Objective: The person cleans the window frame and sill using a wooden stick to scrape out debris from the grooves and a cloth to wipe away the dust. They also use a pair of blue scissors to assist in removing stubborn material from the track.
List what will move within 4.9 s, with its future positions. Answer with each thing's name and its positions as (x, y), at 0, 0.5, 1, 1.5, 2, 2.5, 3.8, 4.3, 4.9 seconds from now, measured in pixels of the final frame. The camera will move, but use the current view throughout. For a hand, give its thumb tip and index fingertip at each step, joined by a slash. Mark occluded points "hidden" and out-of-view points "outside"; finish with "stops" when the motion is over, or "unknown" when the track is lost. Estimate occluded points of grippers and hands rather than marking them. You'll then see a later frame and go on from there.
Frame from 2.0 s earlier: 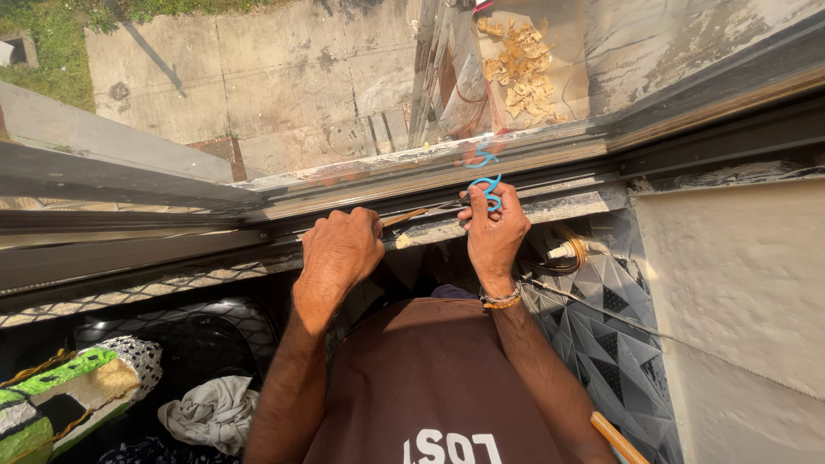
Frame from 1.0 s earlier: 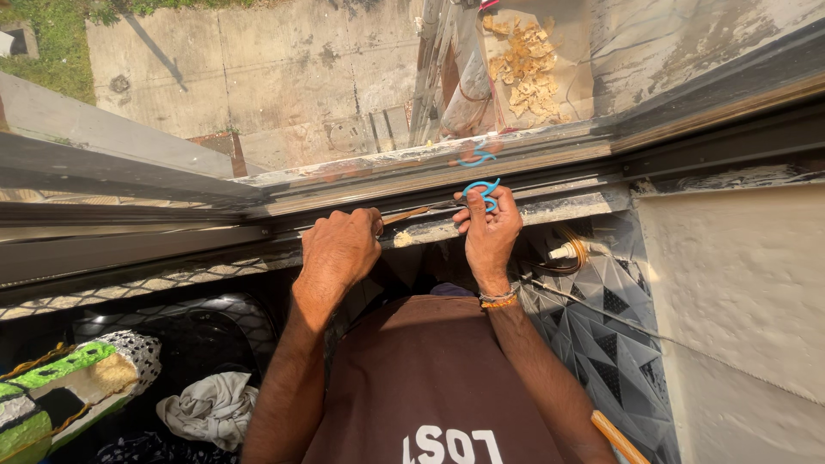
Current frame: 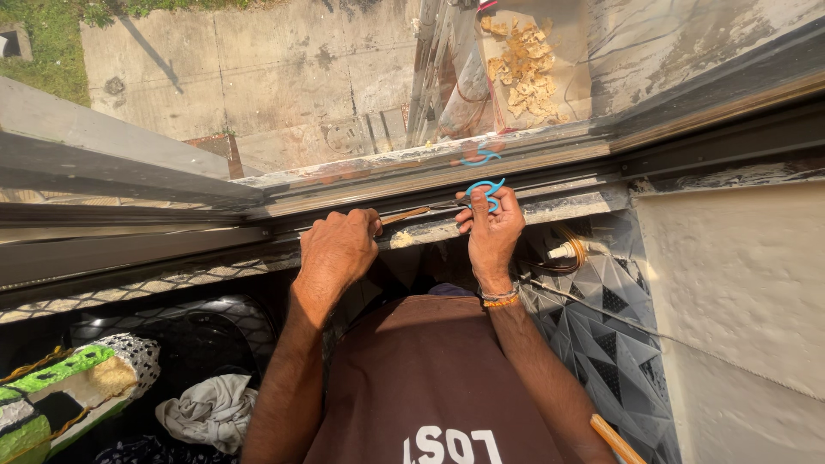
thin wooden stick: (401, 215) (401, 216) (401, 218) (399, 217) (397, 219) (398, 217) (374, 261) (393, 242) (431, 229)
blue-handled scissors: (474, 197) (473, 198) (472, 199) (469, 198) (465, 198) (468, 198) (515, 234) (533, 256) (565, 239)
left hand: (370, 234)/(376, 226) (368, 234)/(375, 228) (372, 228)/(376, 233) (365, 236)/(373, 231) (369, 229)/(372, 235) (370, 226)/(372, 233) (348, 277)/(354, 278) (363, 261)/(364, 258) (398, 238)/(402, 231)
right hand: (475, 191)/(474, 192) (472, 192)/(472, 193) (471, 192)/(470, 194) (470, 190)/(470, 193) (466, 191)/(465, 194) (469, 191)/(468, 194) (523, 231)/(520, 229) (546, 253)/(538, 252) (574, 239)/(568, 234)

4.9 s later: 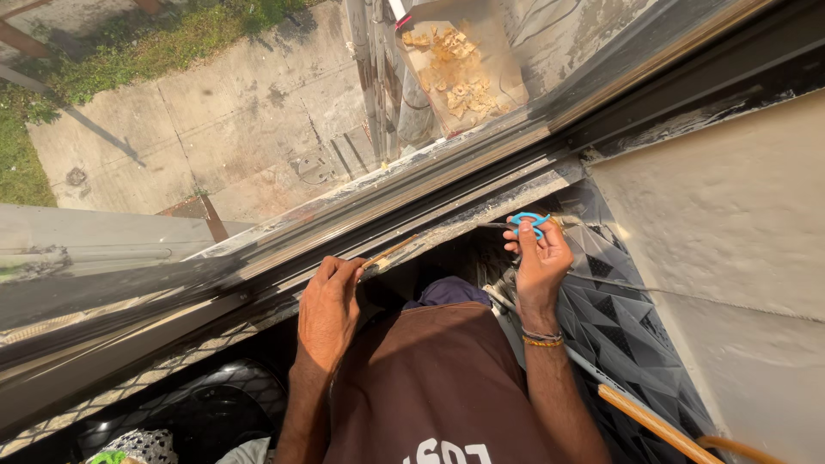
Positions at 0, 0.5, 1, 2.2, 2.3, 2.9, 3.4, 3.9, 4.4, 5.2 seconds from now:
thin wooden stick: (388, 253) (419, 236) (404, 239) (330, 276) (316, 299) (239, 359) (216, 371) (211, 372) (225, 340) (244, 312)
blue-handled scissors: (518, 226) (556, 200) (510, 192) (460, 203) (427, 218) (317, 266) (234, 308) (230, 316) (302, 272) (312, 269)
left hand: (359, 270)/(362, 262) (394, 254)/(389, 249) (375, 258)/(373, 251) (298, 302)/(302, 297) (284, 322)/(290, 320) (226, 385)/(227, 379) (204, 405)/(206, 399) (200, 407)/(200, 401) (204, 359)/(203, 359) (225, 334)/(218, 322)
right hand: (525, 224)/(520, 220) (562, 200)/(558, 196) (519, 194)/(514, 190) (463, 196)/(458, 196) (431, 213)/(427, 212) (318, 269)/(315, 258) (241, 311)/(225, 302) (239, 313)/(220, 309) (303, 278)/(302, 264) (308, 272)/(310, 262)

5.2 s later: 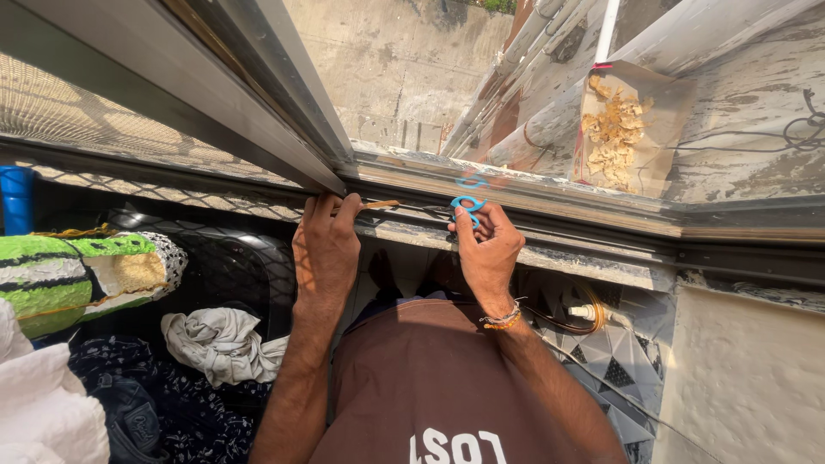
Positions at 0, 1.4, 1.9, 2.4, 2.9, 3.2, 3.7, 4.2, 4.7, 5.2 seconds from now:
left hand: (349, 212)/(353, 197) (366, 208)/(368, 196) (344, 216)/(356, 201) (348, 217)/(362, 199) (357, 212)/(364, 200) (364, 207)/(363, 200) (365, 208)/(364, 203) stops

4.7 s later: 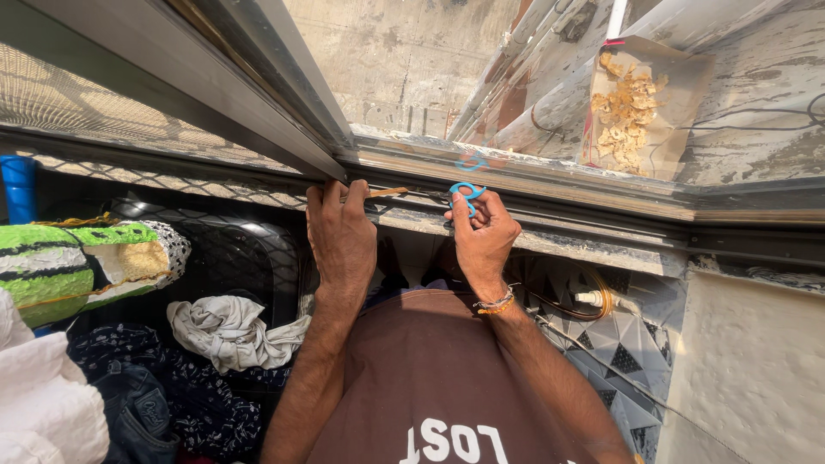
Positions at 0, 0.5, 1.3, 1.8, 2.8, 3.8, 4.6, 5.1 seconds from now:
blue-handled scissors: (459, 197) (454, 195) (463, 198) (459, 199) (466, 198) (465, 198) (471, 202) (481, 204)
right hand: (456, 196)/(460, 190) (451, 194)/(455, 187) (461, 199)/(465, 192) (457, 199)/(460, 192) (465, 199)/(468, 191) (465, 200)/(467, 191) (469, 202)/(472, 196) (479, 203)/(483, 197)

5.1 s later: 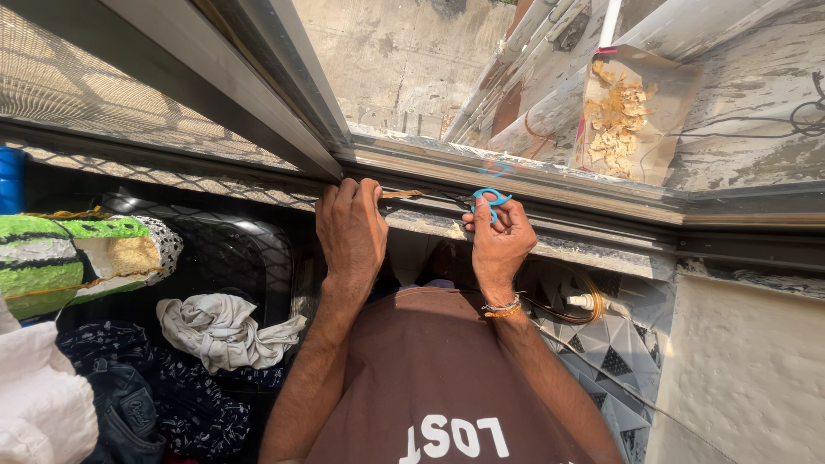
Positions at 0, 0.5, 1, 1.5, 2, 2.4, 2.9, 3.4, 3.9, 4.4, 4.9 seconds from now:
thin wooden stick: (397, 195) (398, 195) (399, 196) (400, 195) (402, 197) (402, 198) (412, 201) (412, 228) (418, 210) (420, 201) (420, 197)
blue-handled scissors: (482, 202) (477, 203) (474, 203) (481, 203) (480, 202) (481, 203) (483, 206) (503, 233) (506, 210) (507, 204) (504, 202)
left hand: (376, 191)/(375, 193) (378, 190)/(375, 193) (379, 190)/(375, 194) (381, 190)/(376, 195) (381, 190)/(378, 195) (381, 191)/(379, 198) (383, 194)/(380, 201) (379, 231)/(378, 232) (388, 202)/(384, 206) (388, 198)/(389, 193) (388, 203)/(395, 195)
right hand: (480, 202)/(484, 196) (476, 203)/(481, 195) (474, 203)/(477, 197) (482, 203)/(485, 197) (480, 204)/(483, 198) (481, 204)/(483, 197) (483, 207)/(485, 200) (504, 234)/(503, 229) (508, 208)/(510, 204) (507, 202)/(508, 197) (504, 201)/(505, 194)

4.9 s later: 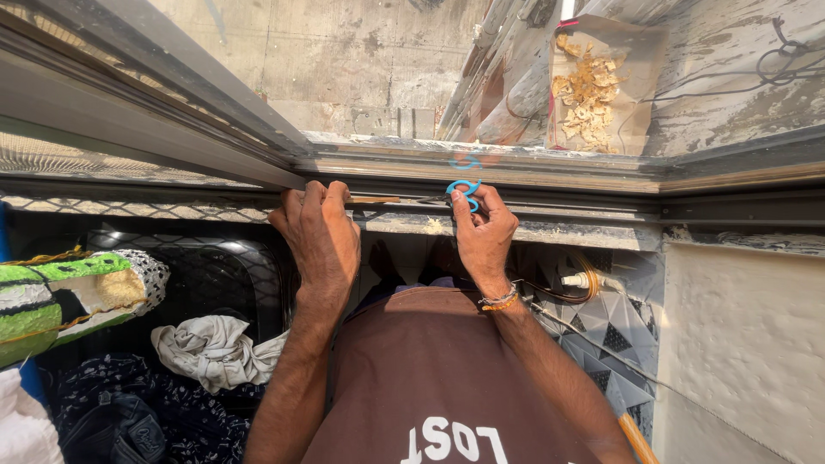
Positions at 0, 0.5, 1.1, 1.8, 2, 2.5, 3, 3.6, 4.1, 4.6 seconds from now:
left hand: (339, 210)/(345, 200) (348, 211)/(350, 197) (350, 208)/(353, 194) (350, 200)/(354, 191) (357, 192)/(359, 187) (352, 187)/(357, 181) (327, 208)/(324, 214) (344, 198)/(344, 195) (358, 194)/(358, 188) (360, 188)/(360, 189)

